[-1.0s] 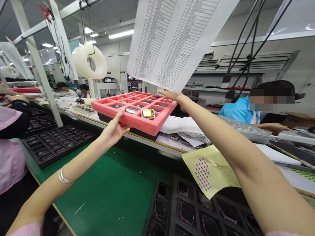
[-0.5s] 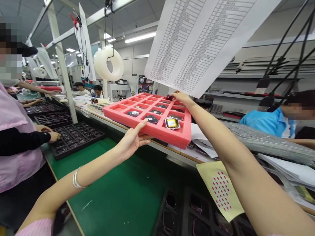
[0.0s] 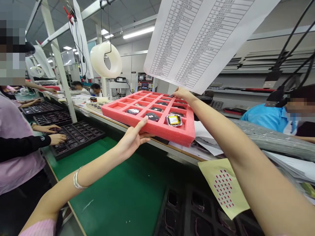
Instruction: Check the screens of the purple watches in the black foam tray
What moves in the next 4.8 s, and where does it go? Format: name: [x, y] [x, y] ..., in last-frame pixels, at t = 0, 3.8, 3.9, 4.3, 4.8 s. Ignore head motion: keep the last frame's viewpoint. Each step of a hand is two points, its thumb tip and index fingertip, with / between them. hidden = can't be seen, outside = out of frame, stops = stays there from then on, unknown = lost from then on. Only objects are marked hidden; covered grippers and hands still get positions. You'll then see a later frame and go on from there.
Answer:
red foam tray: [150, 113] [141, 99] [147, 103] [186, 125] [186, 125]
left hand: [148, 118]/[152, 119] [160, 94]/[152, 96] unknown
right hand: [168, 89]/[170, 89] outside/[280, 218] outside [231, 232]/[225, 230] [215, 223]/[217, 214]

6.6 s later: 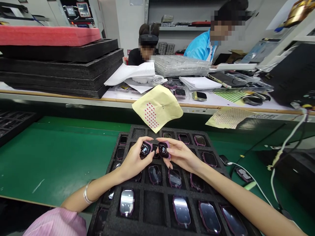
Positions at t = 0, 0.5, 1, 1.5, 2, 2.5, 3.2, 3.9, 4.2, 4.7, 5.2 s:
purple smartwatch: [145, 149] [144, 150] [143, 150] [140, 154] [144, 144] [147, 148] [147, 149] [141, 137] [137, 132] stops
purple smartwatch: [163, 149] [165, 150] [168, 150] [174, 150] [165, 148] [169, 149] [170, 149] [169, 146] [168, 148] stops
left hand: [151, 151]/[152, 140] [151, 152]/[152, 141] [150, 152]/[152, 141] [148, 154]/[150, 143] [148, 147]/[149, 136] [148, 151]/[151, 139] [152, 149]/[151, 142] [146, 143]/[144, 128] [142, 137]/[141, 128] [144, 136]/[145, 130] [145, 137]/[145, 129]
right hand: [167, 151]/[157, 139] [168, 150]/[159, 138] [170, 150]/[161, 138] [179, 151]/[168, 138] [166, 149]/[159, 137] [169, 152]/[161, 135] [170, 150]/[163, 134] [172, 145]/[163, 132] [170, 146]/[162, 133] stops

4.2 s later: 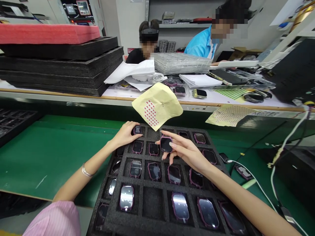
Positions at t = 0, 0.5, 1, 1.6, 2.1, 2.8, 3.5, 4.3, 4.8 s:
purple smartwatch: [137, 147] [137, 147] [137, 147] [140, 143] [142, 139] [147, 146] [147, 146] [146, 146] [144, 141]
left hand: [142, 135]/[142, 126] [144, 133]/[145, 128] [145, 134]/[145, 126] [140, 144]/[138, 142] [145, 133]/[147, 133] [153, 149]/[154, 138] [153, 149]/[154, 138] [152, 149]/[153, 138] [152, 145]/[150, 132]
right hand: [170, 143]/[161, 130] [168, 143]/[160, 131] [168, 143]/[159, 132] [168, 145]/[159, 134] [171, 142]/[163, 133] [168, 147]/[161, 136] [170, 148]/[162, 136] [172, 148]/[165, 136] [172, 145]/[164, 132]

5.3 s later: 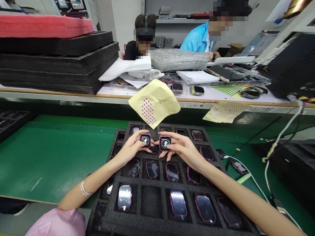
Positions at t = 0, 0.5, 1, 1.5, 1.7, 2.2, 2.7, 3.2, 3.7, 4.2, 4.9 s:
purple smartwatch: [165, 143] [166, 143] [163, 142] [151, 131] stops
purple smartwatch: [145, 140] [146, 141] [142, 139] [137, 137] [140, 138] [143, 146] [144, 147] [144, 149] [144, 149] [144, 148] [140, 148]
purple smartwatch: hidden hidden hidden hidden [164, 133] [167, 135] [164, 143] [164, 144] [162, 146] [165, 145] [171, 143]
left hand: [147, 142]/[149, 131] [148, 143]/[151, 132] [147, 142]/[146, 129] [143, 142]/[141, 128] [147, 143]/[144, 129] [148, 147]/[149, 138] [150, 149]/[151, 136] [151, 150]/[151, 138] [150, 150]/[152, 138] [149, 150]/[151, 140] [147, 148]/[147, 138]
right hand: [166, 145]/[159, 133] [166, 143]/[160, 132] [161, 151]/[157, 129] [153, 131]/[152, 126] [163, 130]/[164, 131] [164, 132]/[160, 130] [167, 142]/[158, 133] [168, 145]/[158, 134] [163, 146]/[155, 136] [167, 146]/[159, 135] [172, 145]/[164, 133]

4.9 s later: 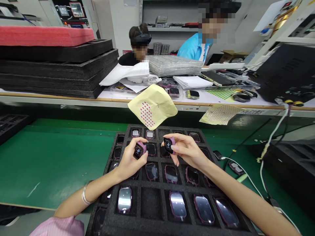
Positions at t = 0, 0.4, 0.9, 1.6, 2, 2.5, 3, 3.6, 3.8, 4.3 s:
purple smartwatch: [139, 150] [144, 146] [146, 149] [143, 151] [143, 152] [143, 153] [142, 152] [141, 152] [140, 151] [145, 147]
purple smartwatch: [169, 145] [162, 145] [164, 146] [162, 150] [161, 150] [162, 151] [163, 150] [167, 151] [168, 151] [163, 146]
right hand: [170, 146]/[163, 135] [165, 147]/[157, 136] [166, 149]/[158, 136] [162, 153]/[154, 142] [163, 157]/[155, 142] [163, 155]/[156, 142] [164, 154]/[157, 142] [168, 155]/[160, 142] [170, 155]/[161, 142] [166, 143]/[158, 137]

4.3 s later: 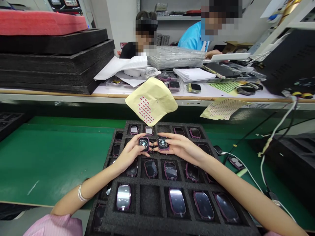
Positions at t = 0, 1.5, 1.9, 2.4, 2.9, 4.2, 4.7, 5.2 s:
purple smartwatch: [144, 144] [142, 150] [142, 151] [141, 150] [141, 146] [145, 146] stops
purple smartwatch: [163, 143] [163, 151] [164, 148] [164, 149] [164, 145] stops
left hand: [146, 145]/[148, 134] [147, 154]/[150, 143] [148, 154]/[151, 142] [147, 152]/[149, 142] [148, 150]/[149, 140] [152, 150]/[149, 137] [147, 149]/[150, 136] [149, 150]/[151, 137]
right hand: [165, 140]/[157, 134] [165, 158]/[158, 145] [166, 155]/[159, 142] [165, 156]/[159, 142] [166, 152]/[160, 141] [169, 146]/[160, 137] [167, 145]/[160, 134] [167, 145]/[160, 134]

